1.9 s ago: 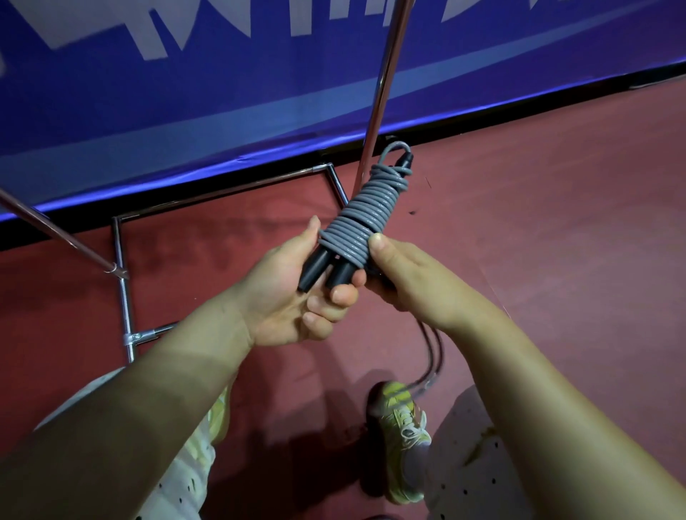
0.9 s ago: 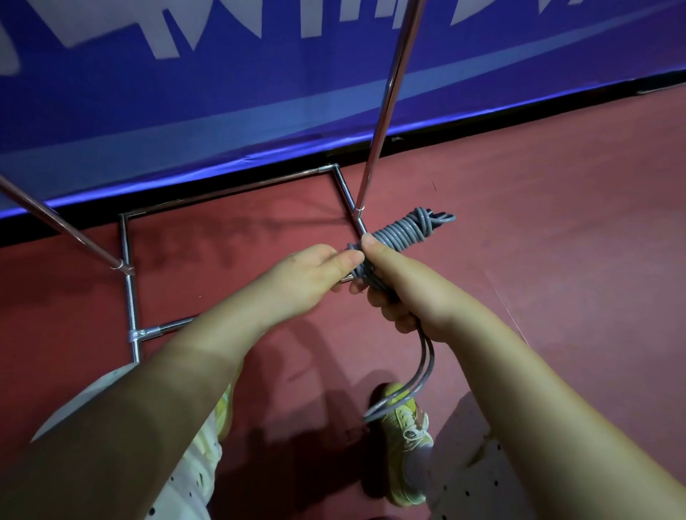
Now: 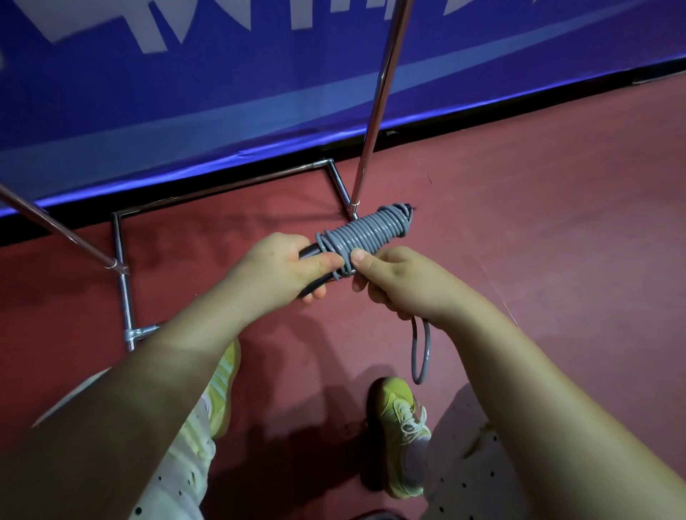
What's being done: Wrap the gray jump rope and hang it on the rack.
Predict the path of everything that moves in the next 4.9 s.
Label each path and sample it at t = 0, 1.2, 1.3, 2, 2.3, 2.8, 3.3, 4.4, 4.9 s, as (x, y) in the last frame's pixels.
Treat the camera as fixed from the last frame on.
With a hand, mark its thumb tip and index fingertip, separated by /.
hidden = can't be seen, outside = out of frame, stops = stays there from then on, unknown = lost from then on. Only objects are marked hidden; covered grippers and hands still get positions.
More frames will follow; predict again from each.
gray jump rope with black handles: (357, 238) (368, 239) (364, 240) (314, 228) (309, 227) (342, 254) (344, 256) (341, 269) (338, 274)
left hand: (336, 255)/(326, 272) (357, 297)/(363, 256) (353, 297)/(354, 247) (333, 263)/(330, 240) (332, 256)/(326, 242) (365, 291)/(348, 253) (369, 270)/(353, 255) (344, 254)/(354, 251) (353, 268)/(359, 236)
right hand: (350, 246)/(356, 290) (351, 245)/(361, 260) (350, 246)/(355, 261) (362, 234)/(353, 242) (349, 262)/(362, 258) (386, 210)/(388, 202) (377, 215)/(370, 202) (379, 217)/(373, 218) (371, 226)/(368, 219)

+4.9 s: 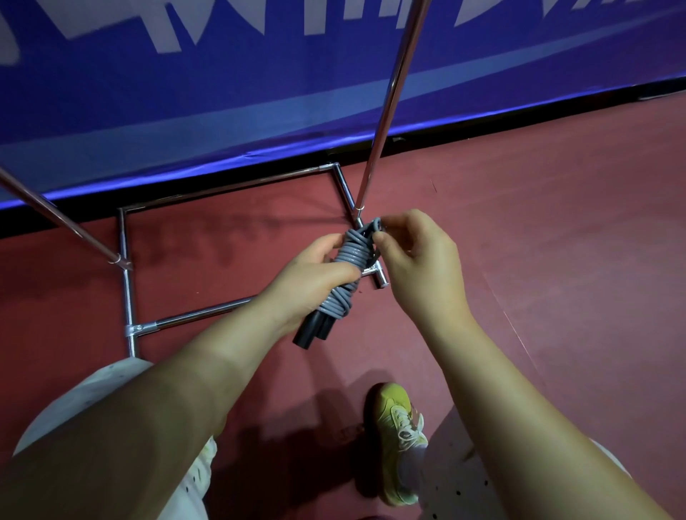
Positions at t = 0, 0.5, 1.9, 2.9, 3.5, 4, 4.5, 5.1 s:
gray jump rope with black handles: (343, 279) (340, 283) (328, 291) (317, 311) (331, 308) (336, 311) (202, 364) hidden
left hand: (359, 274)/(366, 242) (354, 273)/(360, 222) (344, 265)/(347, 247) (347, 303)/(361, 281) (353, 294)/(369, 259) (371, 274)/(379, 269) (263, 267)/(281, 297) unknown
right hand: (378, 232)/(375, 225) (374, 243)/(365, 239) (362, 250)/(355, 232) (360, 280)/(362, 277) (371, 239)/(374, 249) (361, 229)/(371, 240) (294, 234)/(266, 236) unknown

